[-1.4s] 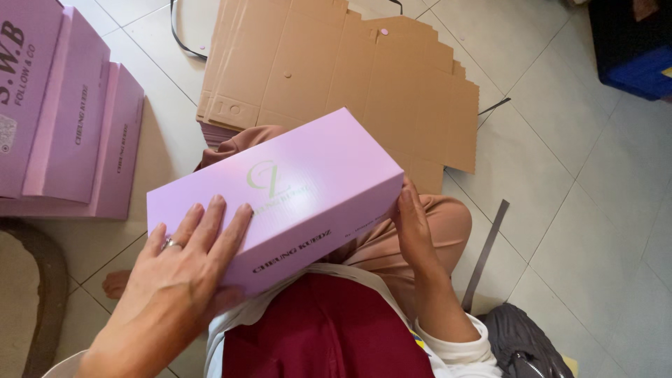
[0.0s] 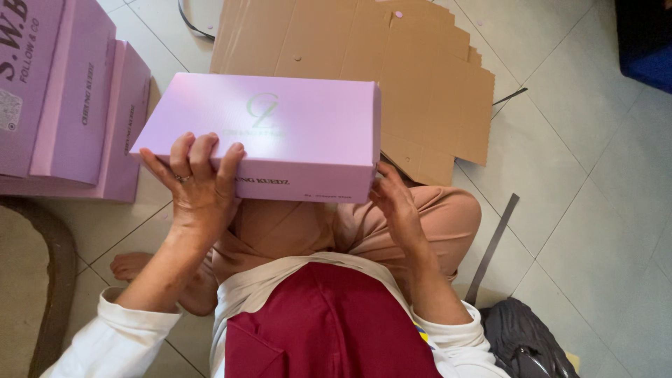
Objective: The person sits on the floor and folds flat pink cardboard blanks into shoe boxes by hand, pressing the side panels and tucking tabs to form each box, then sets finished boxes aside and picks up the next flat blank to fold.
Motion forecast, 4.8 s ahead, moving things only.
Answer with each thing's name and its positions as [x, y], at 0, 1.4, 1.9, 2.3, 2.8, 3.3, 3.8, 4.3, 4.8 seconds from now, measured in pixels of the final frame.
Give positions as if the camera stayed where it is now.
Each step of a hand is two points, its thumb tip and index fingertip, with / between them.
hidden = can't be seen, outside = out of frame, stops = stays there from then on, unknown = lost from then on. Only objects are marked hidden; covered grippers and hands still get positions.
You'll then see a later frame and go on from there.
assembled pink shoe box: [262, 134] [334, 195] [305, 201] [307, 156] [288, 154] [277, 202] [286, 210] [282, 217] [285, 203]
left hand: [226, 173]/[238, 149] [233, 237]/[228, 182] [194, 227]/[214, 185] [211, 175]/[197, 125] [172, 164]/[208, 152] [177, 200]/[204, 185] [196, 256]/[204, 200] [191, 250]/[202, 207] [212, 257]/[206, 219]
right hand: [386, 176]/[368, 159] [419, 257]/[417, 211] [403, 273]/[410, 208] [414, 185]/[387, 177] [423, 208]/[400, 170] [389, 219]/[396, 185] [390, 287]/[399, 241] [406, 285]/[410, 219] [405, 234]/[442, 197]

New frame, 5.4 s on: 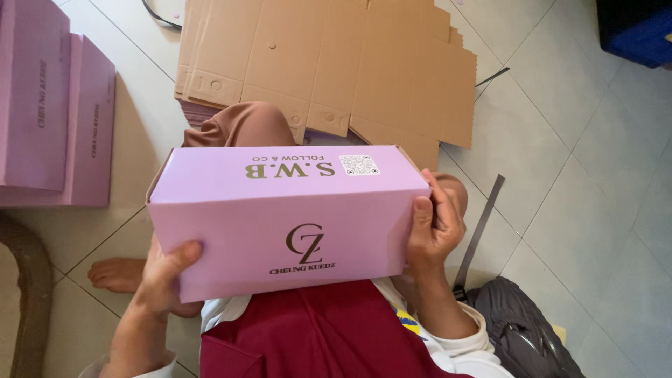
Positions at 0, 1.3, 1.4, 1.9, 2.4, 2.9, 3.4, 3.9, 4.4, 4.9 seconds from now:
assembled pink shoe box: [292, 218] [316, 197] [317, 196] [329, 189] hidden hidden hidden hidden hidden hidden
left hand: [194, 250]/[212, 206] [226, 194]/[211, 165] [227, 196]/[211, 166] [243, 188]/[217, 150] outside outside outside outside outside outside
right hand: [421, 198]/[426, 175] [388, 150]/[362, 151] [386, 152]/[361, 154] [407, 195]/[386, 196] [405, 158]/[385, 163] [403, 160]/[384, 166] [403, 164]/[386, 168] [402, 168]/[390, 168] [423, 167]/[410, 167] [426, 170]/[414, 170]

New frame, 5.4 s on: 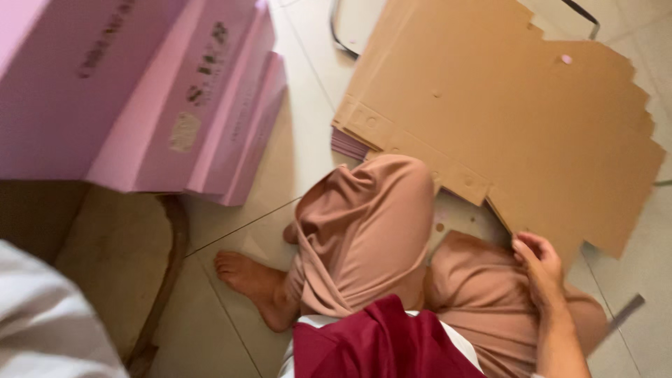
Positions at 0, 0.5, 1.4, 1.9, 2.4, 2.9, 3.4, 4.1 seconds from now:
brown and pink cardboard box blank: [499, 121] [499, 121] [473, 119] [489, 110] [491, 107] [491, 107] [483, 114] [480, 116]
left hand: [167, 75]/[136, 48] [427, 122]/[436, 69] [425, 178]/[464, 151] [455, 152]/[451, 155] [454, 159]/[465, 151] [464, 143]/[464, 145] [463, 153]/[464, 130] [470, 145]/[467, 119]
right hand: [517, 241]/[519, 231] [472, 229]/[499, 186] [439, 203]/[454, 163] [449, 174]/[461, 148] [459, 173]/[467, 153] [463, 170]/[470, 157] [477, 148]/[483, 156] [471, 147]/[491, 144]

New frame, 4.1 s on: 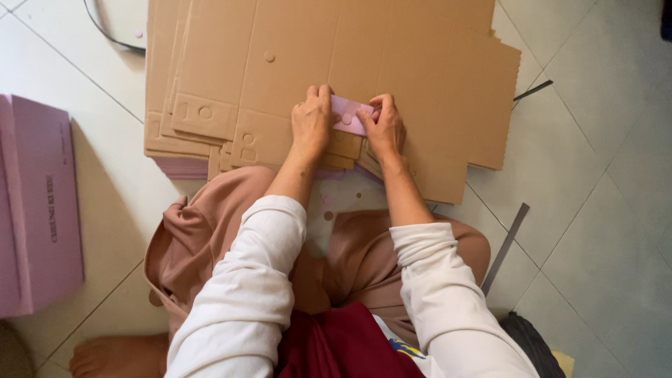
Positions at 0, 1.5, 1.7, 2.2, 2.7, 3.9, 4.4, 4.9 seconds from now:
brown and pink cardboard box blank: [346, 73] [345, 67] [346, 67] [345, 64] [345, 61] [347, 67] [393, 79] [386, 61]
left hand: [348, 106]/[336, 81] [338, 101]/[332, 81] [337, 101]/[330, 81] [334, 105]/[327, 87] [330, 101]/[322, 86] [321, 171]/[307, 139] [314, 135]/[311, 133] [293, 126]/[309, 127]
right hand: [353, 106]/[371, 97] [384, 172]/[394, 129] [389, 154]/[389, 128] [388, 140]/[400, 103] [388, 137]/[426, 73] [421, 193]/[397, 154] [390, 165]/[405, 154] [360, 81]/[385, 72]

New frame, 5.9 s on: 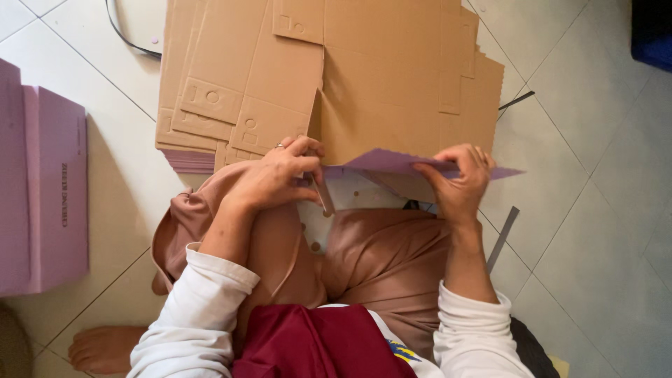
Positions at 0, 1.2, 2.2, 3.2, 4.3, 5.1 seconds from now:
brown and pink cardboard box blank: [386, 84] [388, 99] [374, 83] [331, 64] [358, 69] [375, 98]
left hand: [315, 201]/[315, 181] [340, 169]/[338, 159] [334, 145]/[325, 116] [283, 118]/[291, 121] [259, 110]/[284, 75] [304, 106]/[296, 69]
right hand: [412, 166]/[438, 164] [403, 203]/[421, 202] [360, 171]/[380, 140] [426, 196]/[423, 158] [386, 176]/[387, 177] [373, 183]/[377, 139]

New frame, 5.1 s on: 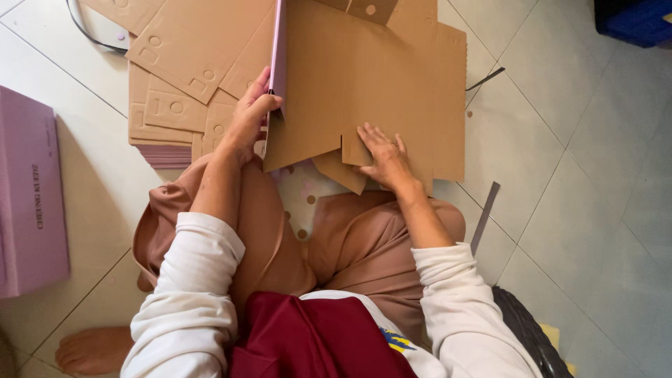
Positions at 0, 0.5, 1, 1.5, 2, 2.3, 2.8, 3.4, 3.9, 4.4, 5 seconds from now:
brown and pink cardboard box blank: [352, 84] [358, 71] [354, 80] [351, 77] [341, 81] [344, 66] [339, 68] [346, 70] [333, 78] [333, 87] [334, 77]
left hand: [280, 95]/[269, 60] [295, 84]/[299, 58] [344, 147]/[358, 127] [338, 148]/[354, 130] [335, 154]/[352, 134] [342, 160]/[342, 114] [342, 138]/[343, 119] [308, 80]/[311, 87] [293, 83]/[291, 92] [297, 92]/[284, 104] [301, 103]/[261, 64]
right hand: [358, 171]/[358, 127] [343, 118]/[354, 96] [349, 149]/[369, 94] [414, 165]/[395, 148] [394, 130]/[399, 105] [386, 123]/[403, 109] [383, 159]/[394, 101] [321, 79]/[318, 88] [435, 125]/[438, 117] [383, 145]/[387, 132] [400, 132]/[408, 120]

